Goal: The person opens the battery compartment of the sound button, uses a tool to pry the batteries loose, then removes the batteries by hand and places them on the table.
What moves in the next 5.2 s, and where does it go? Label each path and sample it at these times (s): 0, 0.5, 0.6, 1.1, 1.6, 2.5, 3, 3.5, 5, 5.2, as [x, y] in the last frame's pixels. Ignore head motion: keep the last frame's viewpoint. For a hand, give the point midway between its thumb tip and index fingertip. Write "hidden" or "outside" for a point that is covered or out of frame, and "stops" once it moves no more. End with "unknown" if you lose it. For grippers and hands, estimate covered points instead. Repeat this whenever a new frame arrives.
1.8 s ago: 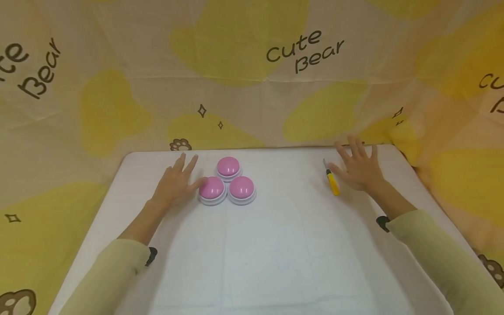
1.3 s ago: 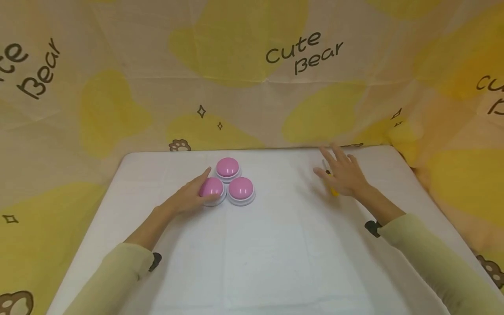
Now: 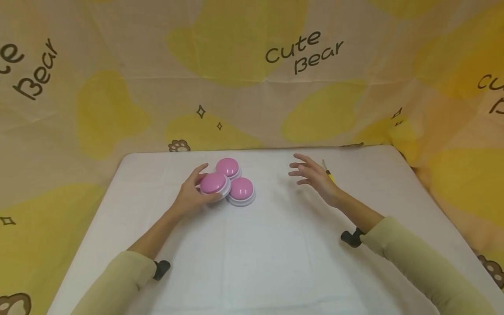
pink and white sound button: [215, 186] [228, 183] [231, 183] [241, 186] [246, 188] [260, 199] [264, 206] stops
white battery cover: hidden hidden hidden hidden hidden [262, 192] [265, 199] stops
left hand: [212, 179] [226, 178] [229, 179] [240, 184] [244, 184] [259, 197] [265, 206] [264, 210] stops
right hand: [294, 161] [280, 173] [279, 174] [269, 180] [263, 183] [263, 190] [264, 198] [264, 204] stops

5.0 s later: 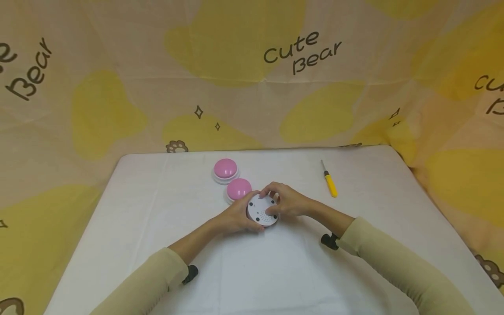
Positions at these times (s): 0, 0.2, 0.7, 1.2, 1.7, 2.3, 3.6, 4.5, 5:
white battery cover: [263, 203] [263, 203] [263, 204] [263, 203] [263, 203] [263, 202] [279, 170] stops
right hand: [260, 205] [260, 205] [261, 205] [261, 206] [261, 206] [262, 205] [281, 166] [283, 169] [305, 165]

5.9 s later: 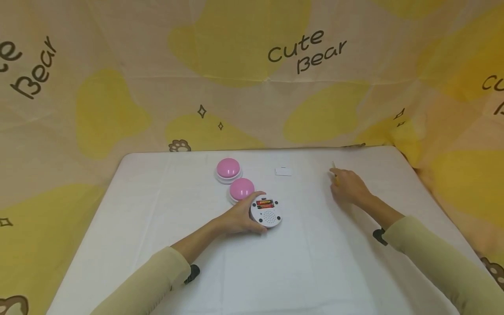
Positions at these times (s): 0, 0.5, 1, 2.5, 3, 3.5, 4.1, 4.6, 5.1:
yellow-handled screwdriver: [338, 179] [340, 179] [342, 176] [300, 189] [294, 193] stops
right hand: [330, 177] [334, 178] [334, 174] [292, 192] [287, 197] stops

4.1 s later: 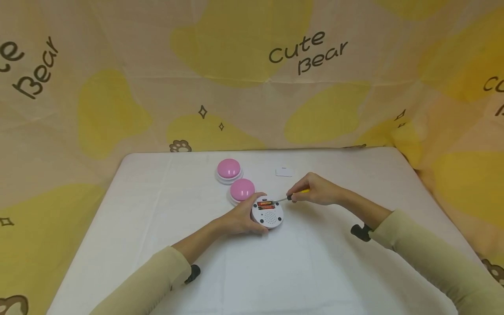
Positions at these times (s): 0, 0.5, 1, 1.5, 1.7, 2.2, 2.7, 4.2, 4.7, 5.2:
yellow-handled screwdriver: [295, 195] [296, 197] [296, 197] [296, 196] [297, 196] [298, 195] [305, 192] [298, 205] stops
red and black battery: [267, 207] [267, 207] [266, 207] [266, 208] [266, 207] [267, 208] [265, 210] [266, 219] [269, 219] [271, 220]
right hand: [287, 198] [288, 199] [288, 199] [288, 200] [289, 199] [290, 199] [297, 196] [291, 207] stops

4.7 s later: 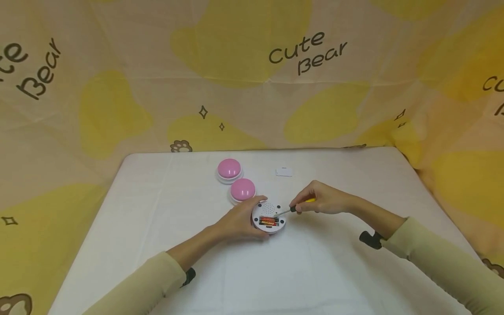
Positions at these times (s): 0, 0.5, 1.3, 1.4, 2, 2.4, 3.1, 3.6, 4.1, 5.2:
yellow-handled screwdriver: [298, 207] [300, 207] [301, 206] [301, 206] [300, 207] [301, 208] [303, 210] [304, 209] [304, 209] [308, 204]
right hand: [291, 210] [293, 210] [294, 210] [294, 210] [292, 211] [294, 211] [296, 213] [297, 213] [297, 212] [301, 205]

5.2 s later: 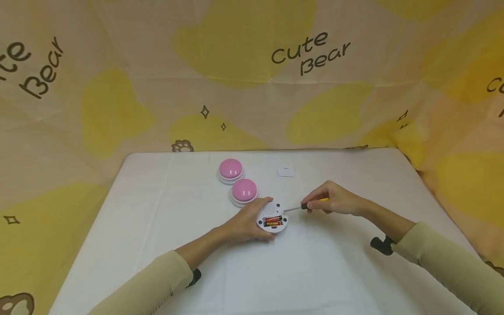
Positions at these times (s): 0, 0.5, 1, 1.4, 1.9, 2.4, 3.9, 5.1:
yellow-handled screwdriver: [310, 205] [320, 175] [331, 169] [337, 170] [335, 176] stops
red and black battery: [272, 219] [272, 219] [273, 219] [273, 219] [273, 219] [273, 219] [274, 219] [283, 190]
right hand: [303, 206] [316, 174] [326, 167] [333, 169] [331, 175] [328, 175] [274, 213] [283, 187]

